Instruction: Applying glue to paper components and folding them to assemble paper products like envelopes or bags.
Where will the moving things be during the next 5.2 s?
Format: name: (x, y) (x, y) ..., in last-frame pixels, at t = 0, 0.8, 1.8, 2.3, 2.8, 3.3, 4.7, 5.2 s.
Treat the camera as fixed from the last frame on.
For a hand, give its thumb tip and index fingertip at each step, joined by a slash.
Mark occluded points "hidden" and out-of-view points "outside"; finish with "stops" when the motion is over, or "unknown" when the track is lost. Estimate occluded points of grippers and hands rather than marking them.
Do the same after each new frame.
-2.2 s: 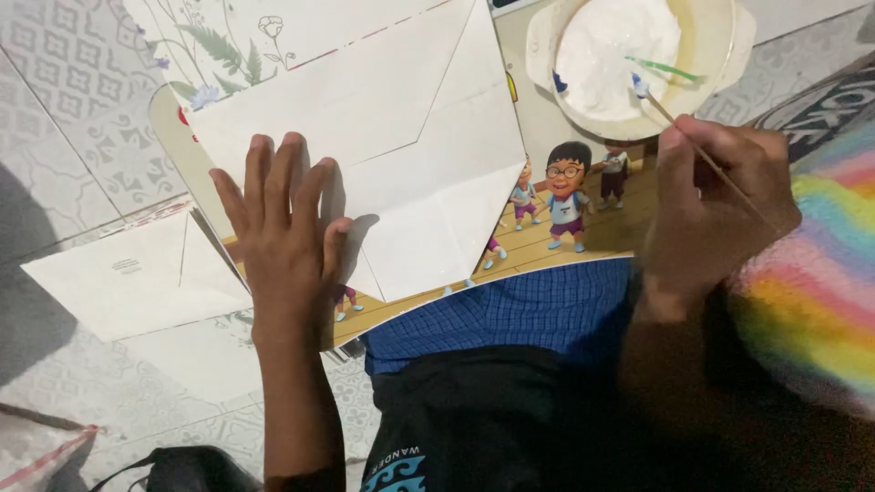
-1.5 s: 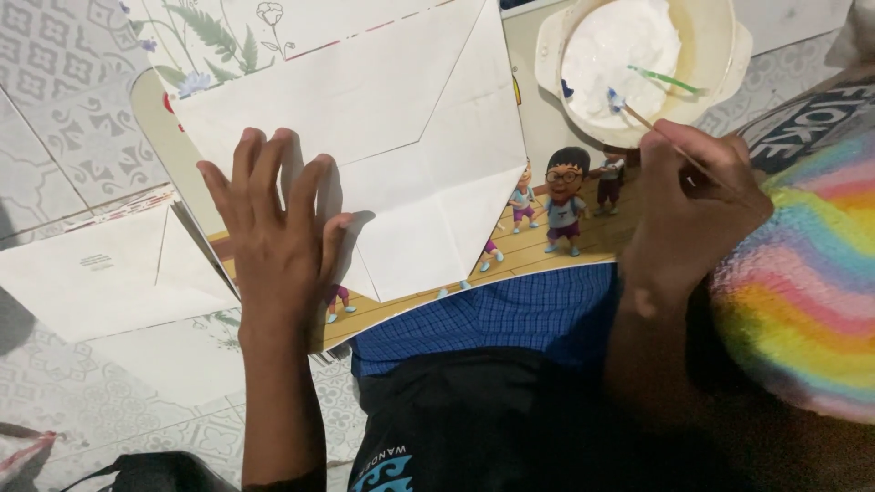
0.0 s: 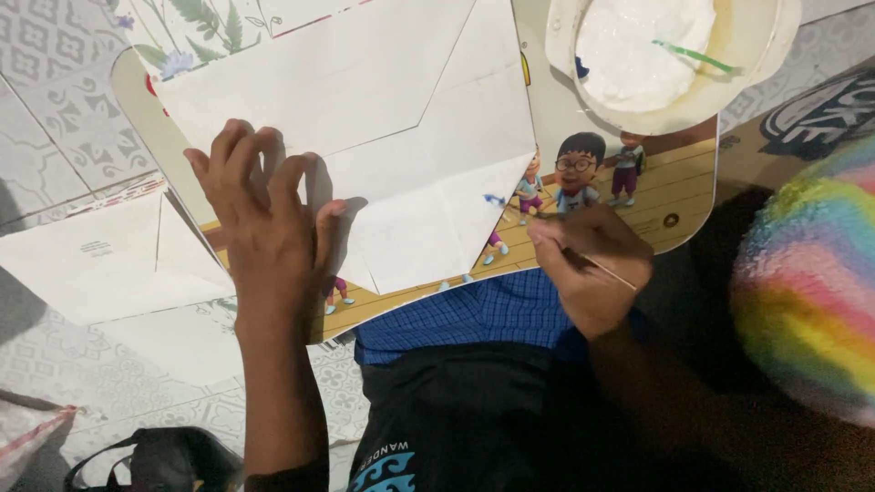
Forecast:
thin wooden glue brush with blue tip: (563, 243) (539, 259) (546, 250) (560, 232) (547, 250) (530, 266) (712, 208) (783, 70)
white floral paper bag with open bottom flap: (355, 120) (355, 120) (355, 120) (355, 120) (355, 120) (355, 120) (367, 105) (372, 112)
left hand: (349, 188)/(310, 164) (349, 190)/(306, 163) (347, 188)/(307, 160) (345, 185)/(310, 164) (346, 187)/(311, 162) (348, 187)/(311, 162) (334, 190)/(322, 144) (352, 201)/(328, 132)
right hand: (534, 225)/(539, 227) (514, 249)/(514, 237) (523, 231)/(526, 225) (541, 212)/(544, 205) (524, 234)/(527, 226) (508, 257)/(504, 243) (684, 189)/(698, 184) (761, 70)/(771, 47)

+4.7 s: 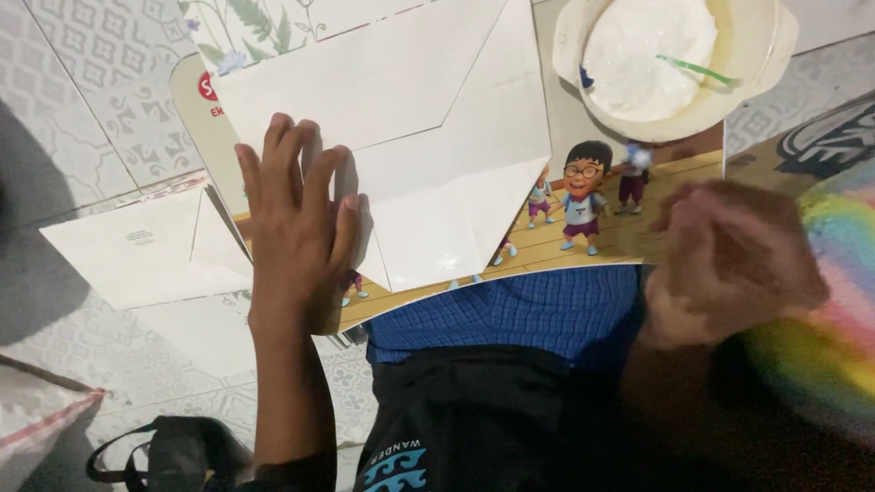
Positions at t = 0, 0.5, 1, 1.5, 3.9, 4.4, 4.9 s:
thin wooden glue brush with blue tip: (711, 219) (777, 90) (751, 113) (745, 124) hidden hidden hidden
white floral paper bag with open bottom flap: (386, 116) (392, 123) (395, 120) (397, 122) (414, 131) stops
left hand: (352, 195)/(343, 152) (367, 206)/(349, 141) (355, 199)/(320, 155) (346, 201)/(302, 156) (328, 198)/(293, 158) (324, 201)/(291, 160) (318, 206)/(296, 166)
right hand: (684, 200)/(696, 195) (756, 90)/(765, 69) (704, 109)/(723, 89) (696, 126)/(712, 96) unknown

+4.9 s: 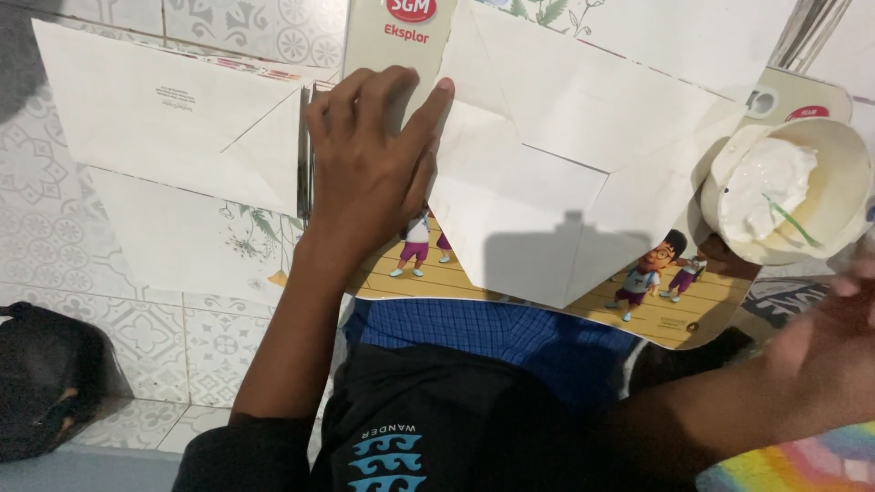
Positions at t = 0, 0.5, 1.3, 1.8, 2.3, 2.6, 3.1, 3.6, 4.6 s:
thin wooden glue brush with blue tip: hidden (608, 226) (606, 224) (581, 225) (582, 224) (584, 228) (604, 231) (550, 225) (518, 211)
left hand: (428, 138)/(441, 87) (431, 137)/(441, 89) (454, 182)/(443, 93) (433, 151)/(443, 85) (438, 152)/(441, 83) (437, 150)/(439, 88) stops

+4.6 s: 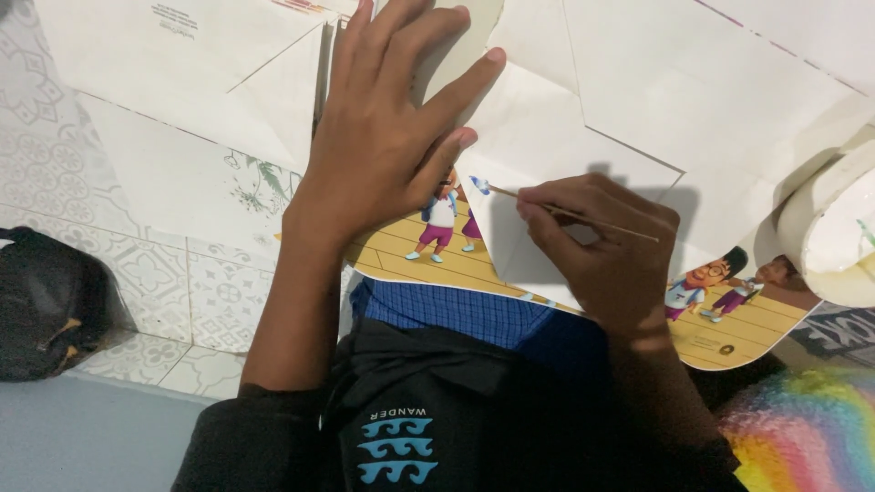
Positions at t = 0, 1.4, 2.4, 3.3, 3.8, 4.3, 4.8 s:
thin wooden glue brush with blue tip: (565, 213) (559, 220) (556, 216) (580, 227) (572, 228) (574, 236) (560, 231)
right hand: (527, 204)/(531, 196) (526, 212)/(529, 200) (522, 207)/(526, 199) (538, 219)/(545, 214) (532, 224)/(537, 213) (537, 231)/(542, 225) (531, 227)/(530, 218)

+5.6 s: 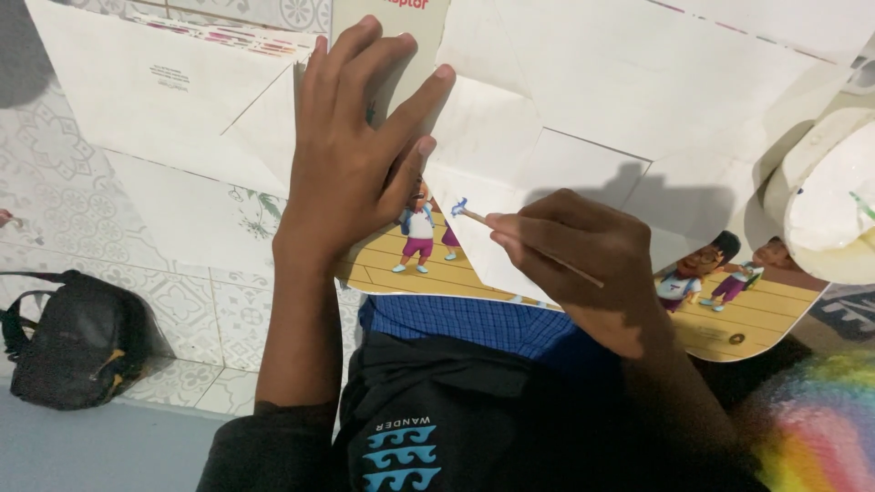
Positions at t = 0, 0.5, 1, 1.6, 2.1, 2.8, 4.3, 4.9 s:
thin wooden glue brush with blue tip: (529, 246) (534, 251) (551, 250) (545, 248) (539, 247) (536, 255) (530, 280) (538, 278)
right hand: (499, 237)/(501, 233) (508, 244)/(511, 243) (517, 240)/(515, 231) (515, 238)/(514, 233) (512, 238)/(510, 233) (506, 240)/(510, 252) (511, 264)/(538, 281) (516, 270)/(519, 263)

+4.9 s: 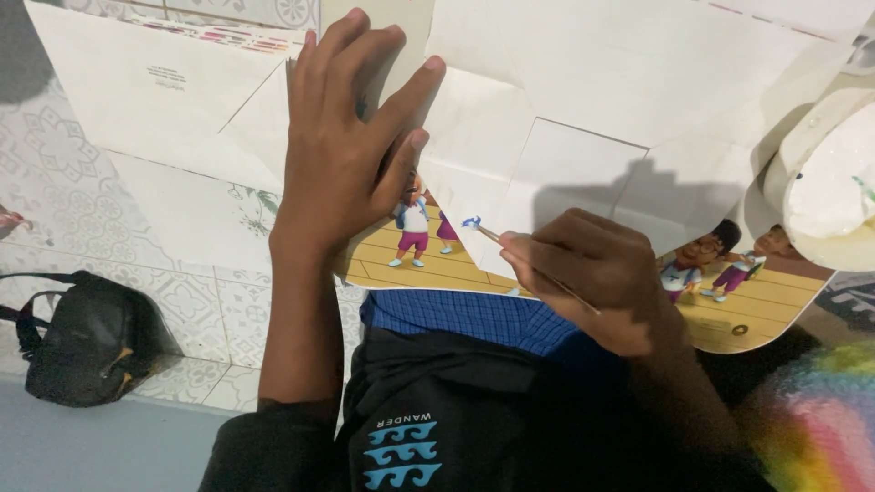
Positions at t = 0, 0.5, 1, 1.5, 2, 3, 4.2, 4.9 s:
thin wooden glue brush with blue tip: (533, 267) (554, 271) outside outside outside (538, 206) (528, 213) (532, 221)
right hand: (512, 259)/(514, 252) (532, 261)/(537, 254) outside (866, 204)/outside outside (499, 205)/(499, 194) (498, 208)/(494, 201) (505, 217)/(501, 212)

